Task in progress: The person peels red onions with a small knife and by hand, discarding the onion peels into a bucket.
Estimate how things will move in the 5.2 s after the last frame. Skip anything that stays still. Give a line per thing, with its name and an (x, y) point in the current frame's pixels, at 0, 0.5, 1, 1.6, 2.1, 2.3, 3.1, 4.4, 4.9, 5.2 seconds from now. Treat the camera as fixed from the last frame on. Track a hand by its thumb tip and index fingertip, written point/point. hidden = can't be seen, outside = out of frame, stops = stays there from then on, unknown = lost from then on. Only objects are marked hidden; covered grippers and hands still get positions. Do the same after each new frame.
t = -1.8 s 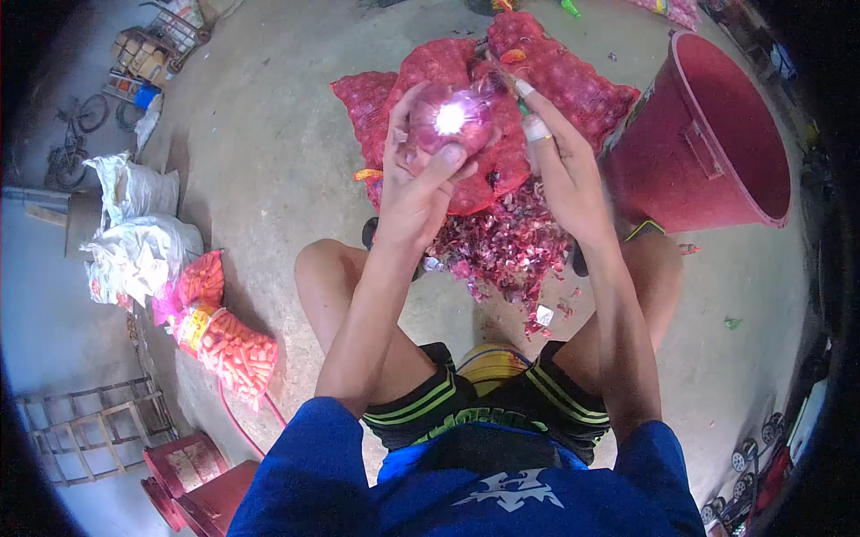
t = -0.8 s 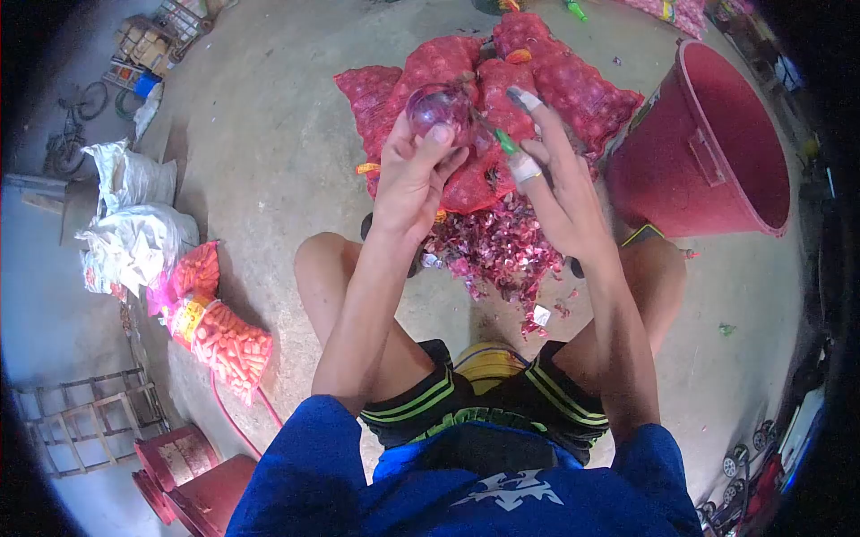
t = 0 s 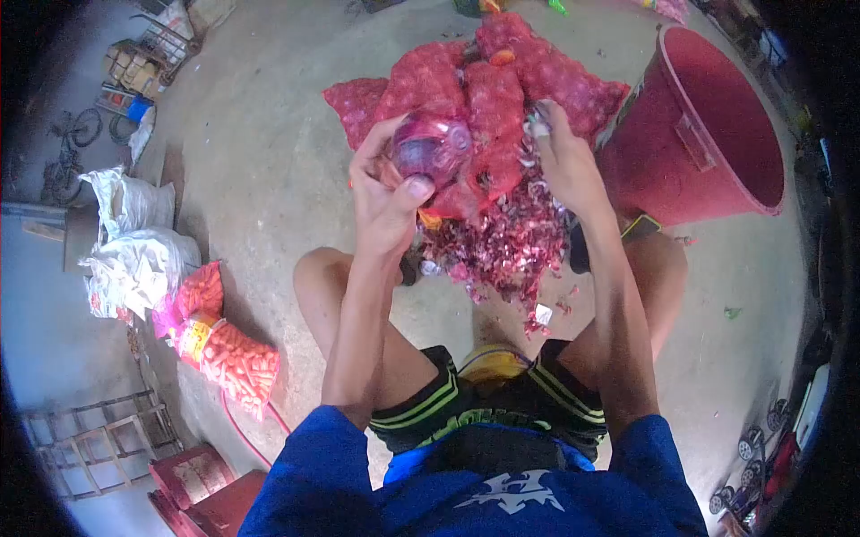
red onion: (430, 149) (448, 127) (437, 123) (412, 122) (419, 131) (437, 139) (443, 142) (433, 127) (439, 130) (427, 124)
green-handled knife: (536, 117) (506, 141) (520, 112) (502, 137) (480, 136) (502, 126) (494, 154) (495, 155) (494, 147) (495, 158)
left hand: (428, 183)/(415, 116) (435, 147)/(424, 95) (399, 127)/(427, 98) (444, 145)/(377, 99) (460, 153)/(392, 108) (474, 162)/(411, 112) (476, 173)/(422, 110) (418, 145)/(420, 107) (434, 153)/(419, 100) (446, 151)/(402, 96)
right hand: (536, 136)/(541, 100) (520, 160)/(500, 102) (531, 137)/(514, 100) (511, 160)/(512, 103) (487, 161)/(486, 110) (515, 147)/(509, 113) (510, 175)/(488, 122) (502, 175)/(500, 107) (500, 170)/(500, 106) (504, 179)/(500, 112)

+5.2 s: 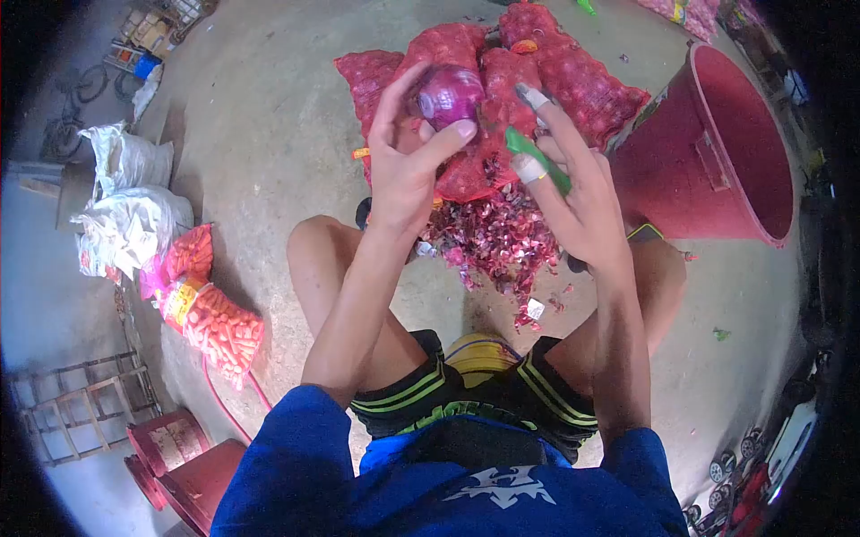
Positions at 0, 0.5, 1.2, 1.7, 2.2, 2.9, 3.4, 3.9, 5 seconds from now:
red onion: (450, 97) (439, 98) (459, 113) (483, 127) (468, 117) (449, 107) (462, 112) (479, 124) (481, 117)
green-handled knife: (519, 142) (513, 145) (509, 144) (548, 106) (552, 101) (503, 137) (522, 135) (528, 116) (593, 129)
left hand: (468, 127)/(426, 65) (466, 128)/(415, 67) (482, 143)/(449, 76) (497, 169)/(469, 75) (443, 125)/(469, 97) (456, 138)/(425, 79) (463, 130)/(446, 86) (454, 123)/(475, 101) (488, 169)/(465, 71)
right hand: (526, 166)/(530, 95) (515, 165)/(522, 97) (518, 163)/(514, 97) (552, 127)/(541, 85) (557, 114)/(551, 86) (511, 160)/(513, 98) (531, 145)/(515, 114) (533, 143)/(520, 93) (596, 109)/(589, 83)

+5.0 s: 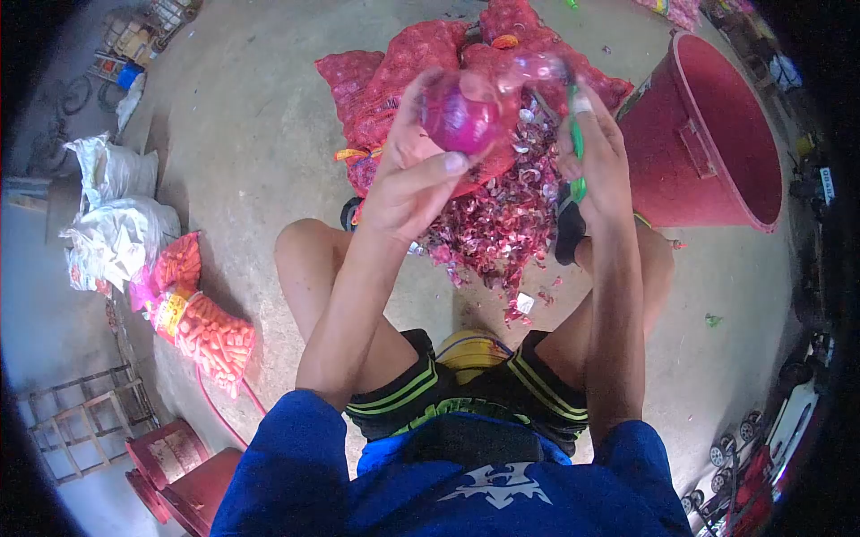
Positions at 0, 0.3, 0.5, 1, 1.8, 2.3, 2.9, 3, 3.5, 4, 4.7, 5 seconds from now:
red onion: (460, 113) (433, 98) (431, 98) (439, 101) (459, 105) (434, 99) (449, 112) (448, 112) (457, 117) (446, 114) (456, 112) (469, 118)
green-handled knife: (575, 121) (508, 130) (503, 136) (495, 128) (529, 116) (557, 100) (514, 136) (513, 138) (517, 140) (573, 112) (583, 100) (572, 117)
left hand: (467, 165)/(442, 67) (462, 133)/(404, 73) (466, 131)/(403, 76) (467, 134)/(414, 73) (467, 130)/(454, 80) (390, 101)/(437, 81) (419, 105)/(451, 95) (419, 108)/(451, 95) (427, 109)/(459, 100) (387, 112)/(453, 92) (435, 141)/(451, 84) (476, 159)/(454, 81)
right hand: (577, 100)/(569, 74) (516, 154)/(522, 90) (507, 159)/(510, 93) (506, 154)/(496, 107) (535, 116)/(515, 81) (571, 111)/(574, 78) (520, 157)/(513, 88) (518, 158)/(511, 89) (525, 160)/(517, 90) (573, 114)/(565, 61) (591, 110)/(595, 63) (519, 147)/(537, 83)

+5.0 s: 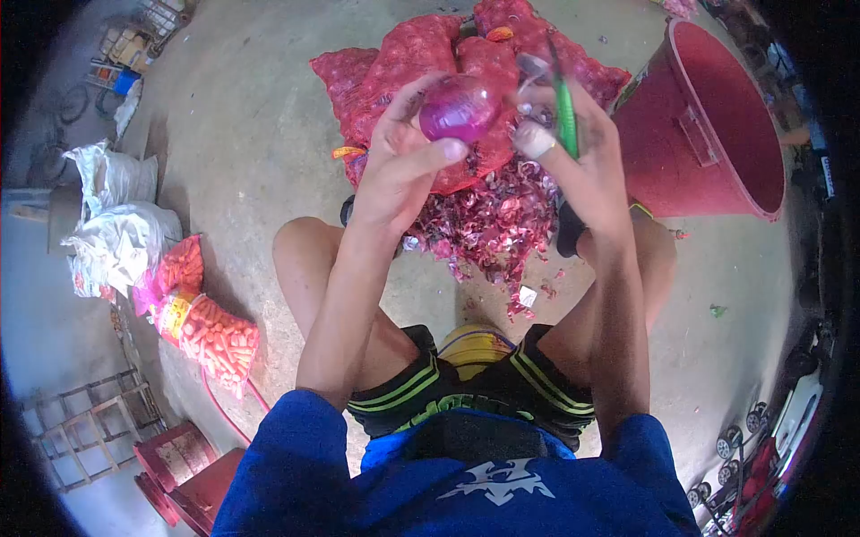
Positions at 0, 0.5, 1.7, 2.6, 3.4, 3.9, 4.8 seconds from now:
red onion: (458, 110) (487, 131) (499, 140) (480, 131) (500, 147) (472, 117) (459, 105)
green-handled knife: (564, 105) (552, 99) (564, 91) (584, 99) (653, 109) (579, 123) (545, 144)
left hand: (466, 151)/(442, 73) (509, 169)/(473, 84) (502, 134)/(467, 76) (495, 141)/(455, 88) (491, 172)/(487, 92) (420, 107)/(472, 105) (466, 121)/(434, 84)
right hand: (510, 137)/(527, 71) (501, 128)/(519, 68) (548, 95)/(545, 73) (529, 101)/(551, 58) (594, 90)/(632, 62) (524, 125)/(541, 73) (510, 143)/(516, 88)

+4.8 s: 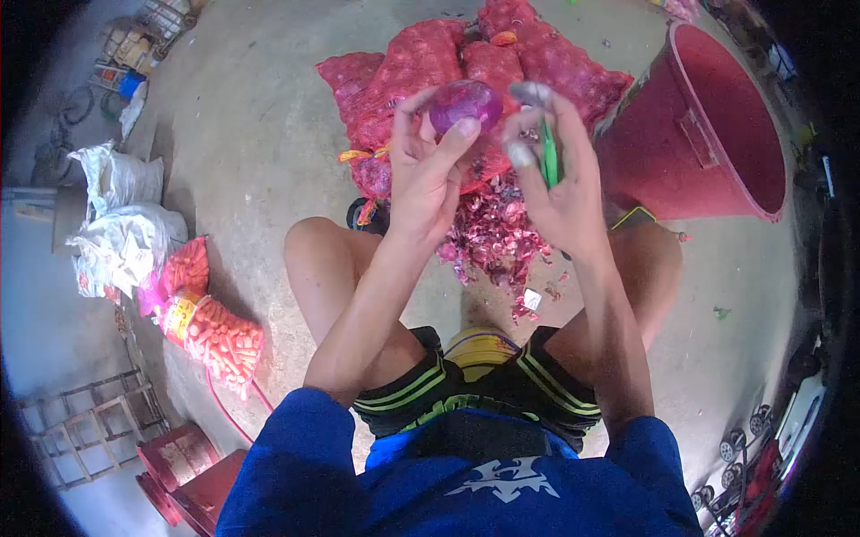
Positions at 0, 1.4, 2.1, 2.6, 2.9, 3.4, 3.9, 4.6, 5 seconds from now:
red onion: (465, 110) (426, 102) (429, 112) (425, 126) (433, 107) (434, 102) (433, 106) (436, 110) (428, 118)
green-handled knife: (548, 148) (508, 140) (502, 140) (489, 148) (497, 138) (493, 129) (491, 135) (504, 132) (492, 141)
left hand: (472, 125)/(441, 90) (447, 127)/(405, 75) (416, 124)/(399, 82) (365, 101)/(427, 97) (423, 121)/(416, 82) (417, 118)/(422, 84) (396, 106)/(416, 79) (409, 111)/(420, 91) (376, 99)/(443, 112)
right hand: (514, 147)/(520, 93) (517, 161)/(503, 120) (516, 162)/(502, 126) (502, 168)/(490, 133) (508, 158)/(499, 126) (502, 150)/(493, 120) (504, 154)/(496, 123) (515, 153)/(507, 124) (509, 161)/(495, 129)

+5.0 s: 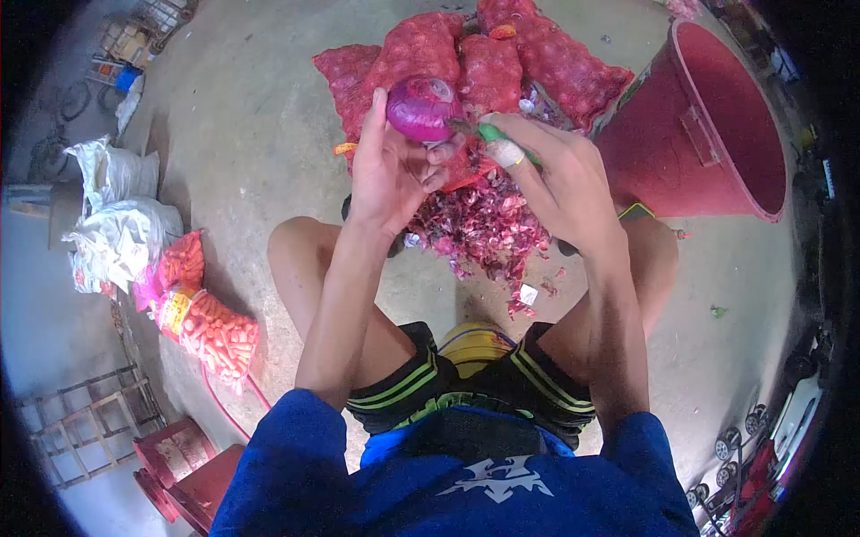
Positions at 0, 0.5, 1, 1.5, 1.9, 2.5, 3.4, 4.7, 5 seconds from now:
red onion: (423, 109) (404, 118) (417, 129) (424, 129) (424, 137) (749, 116) hidden hidden hidden
green-handled knife: (489, 133) (509, 127) (466, 156) (560, 74) (546, 123) (614, 158) (630, 162) (491, 133) (487, 125)
left hand: (370, 89)/(440, 103) (367, 92)/(417, 120) (384, 97)/(434, 134) (386, 95)/(450, 134) (361, 107)/(427, 107) (694, 10)/outside (476, 145)/(475, 133) (469, 143)/(438, 75) (443, 125)/(416, 77)
right hand: (506, 154)/(493, 121) (519, 150)/(506, 104) (484, 176)/(457, 127) (559, 97)/(556, 52) (544, 129)/(545, 101) (611, 160)/(612, 155) (623, 157)/(630, 162) (504, 159)/(508, 86) (498, 149)/(505, 79)

